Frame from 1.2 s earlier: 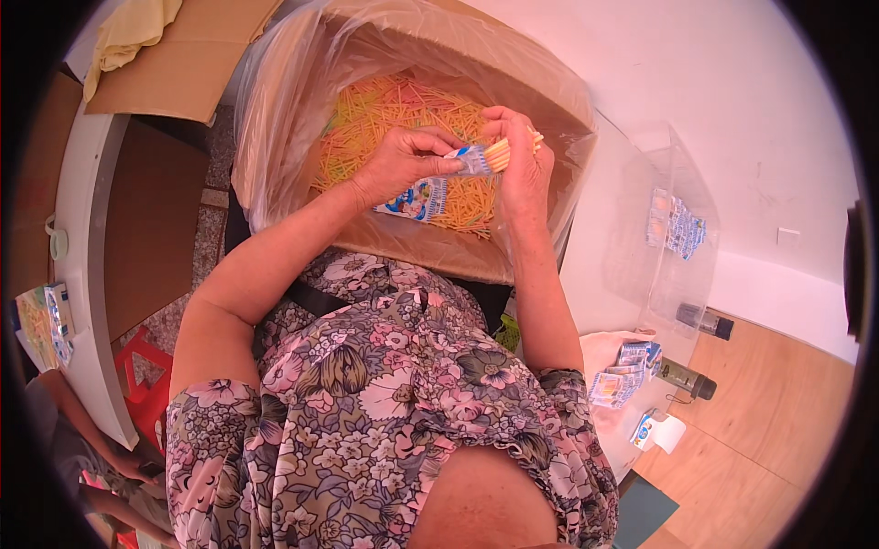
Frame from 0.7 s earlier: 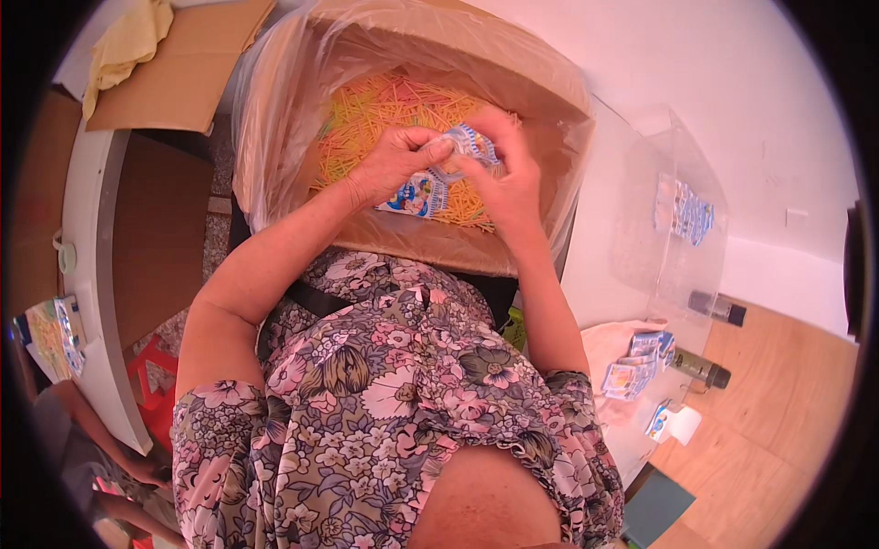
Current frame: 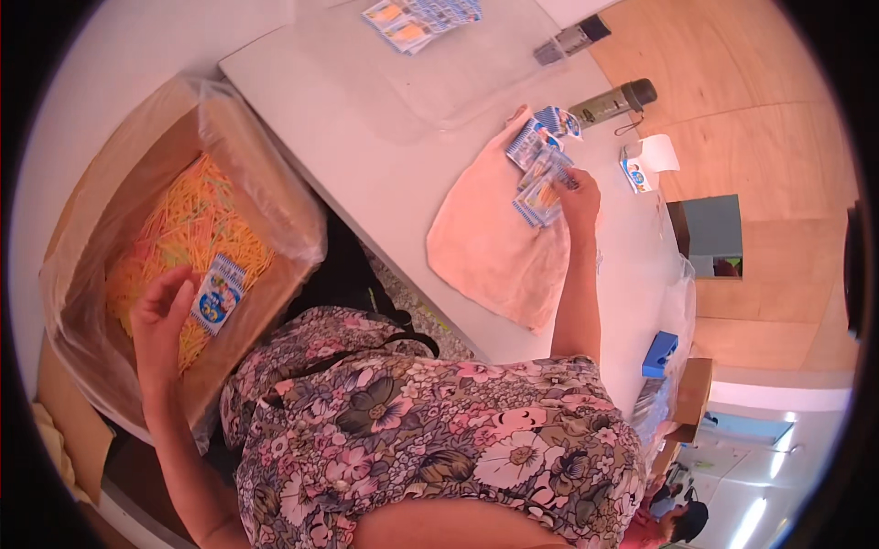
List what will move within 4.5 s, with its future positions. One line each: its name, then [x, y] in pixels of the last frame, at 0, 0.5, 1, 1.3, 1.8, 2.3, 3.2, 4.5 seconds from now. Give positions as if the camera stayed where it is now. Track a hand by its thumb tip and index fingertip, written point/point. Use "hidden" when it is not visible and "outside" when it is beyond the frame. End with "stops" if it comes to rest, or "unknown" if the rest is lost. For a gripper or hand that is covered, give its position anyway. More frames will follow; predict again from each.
stack of filled blue snack packets: [540, 200] [550, 188] [564, 186] [567, 216] [607, 136] [384, 11] [410, 7] [379, 21]
left hand: [187, 284]/[191, 269] [492, 208]/[514, 179] [540, 213]/[536, 177] [546, 229]/[546, 194] [418, 231]/[436, 210] [190, 376]/[181, 367] [195, 365]/[193, 357] [218, 293]/[206, 282]
right hand: [555, 183]/[566, 166] [543, 199]/[581, 180] [542, 208]/[576, 173] [540, 234]/[558, 203] [584, 142]/[581, 130] [391, 15]/[406, 3] [409, 13]/[442, 2] [264, 257]/[247, 246]

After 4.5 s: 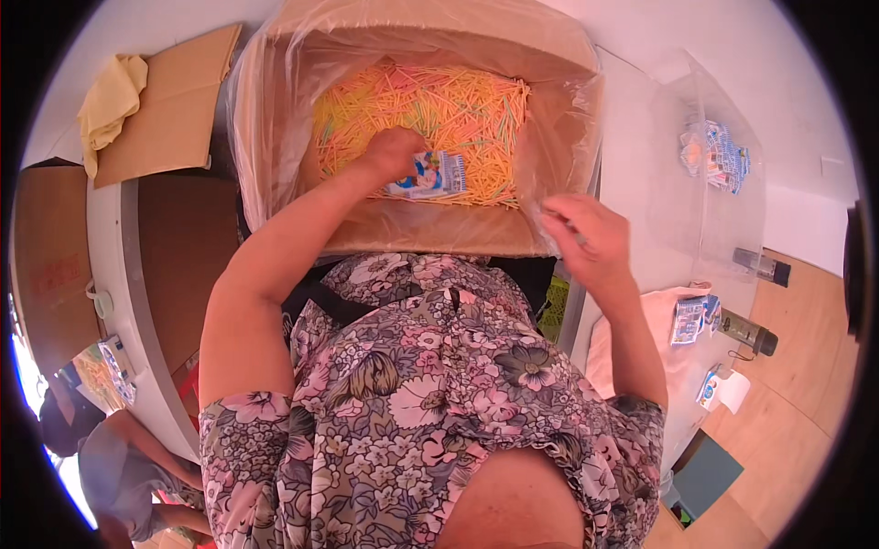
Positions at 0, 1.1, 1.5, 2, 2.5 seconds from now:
blue and white snack packet: [424, 173] [372, 101] [366, 94] [360, 88] [357, 85]
left hand: [418, 174]/[417, 157] [367, 101]/[373, 98] [361, 94]/[368, 89] [353, 88]/[361, 85] [351, 85]/[359, 81]
right hand: [548, 218]/[551, 200] [437, 121]/[425, 115] [455, 117]/[452, 108] [387, 149]/[402, 131] [422, 109]/[428, 105]

